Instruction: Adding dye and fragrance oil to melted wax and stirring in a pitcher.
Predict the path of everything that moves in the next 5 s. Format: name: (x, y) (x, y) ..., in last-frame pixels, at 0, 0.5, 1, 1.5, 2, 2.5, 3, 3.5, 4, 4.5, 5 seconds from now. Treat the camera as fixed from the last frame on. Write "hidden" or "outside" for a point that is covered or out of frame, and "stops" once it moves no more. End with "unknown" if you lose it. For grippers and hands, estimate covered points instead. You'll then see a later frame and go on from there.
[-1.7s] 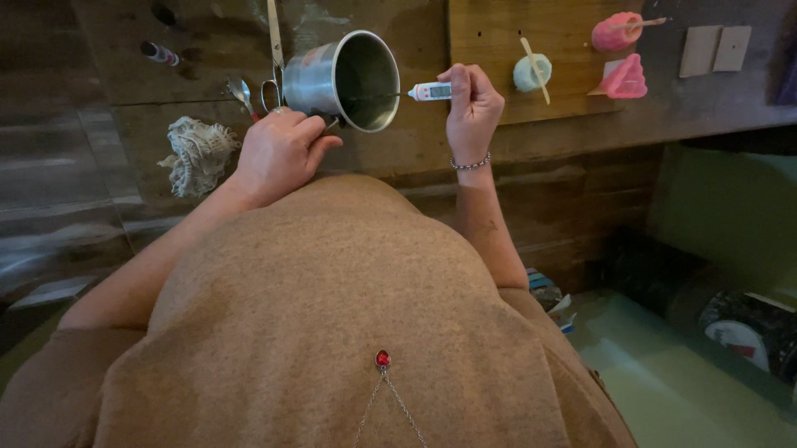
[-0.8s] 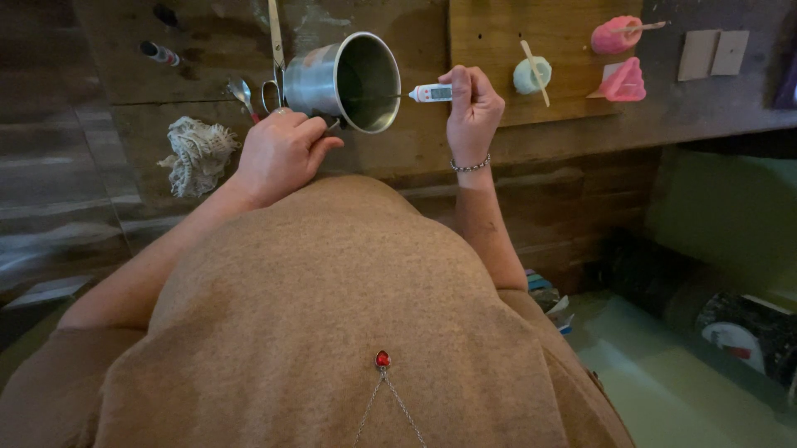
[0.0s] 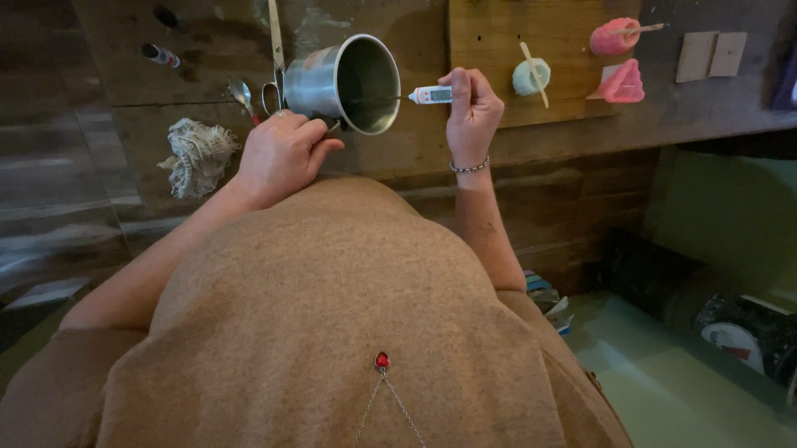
metal pitcher: (341, 85) (341, 83) (344, 85) (343, 84) (342, 84) (342, 83) (336, 81) (332, 83) (323, 81) stops

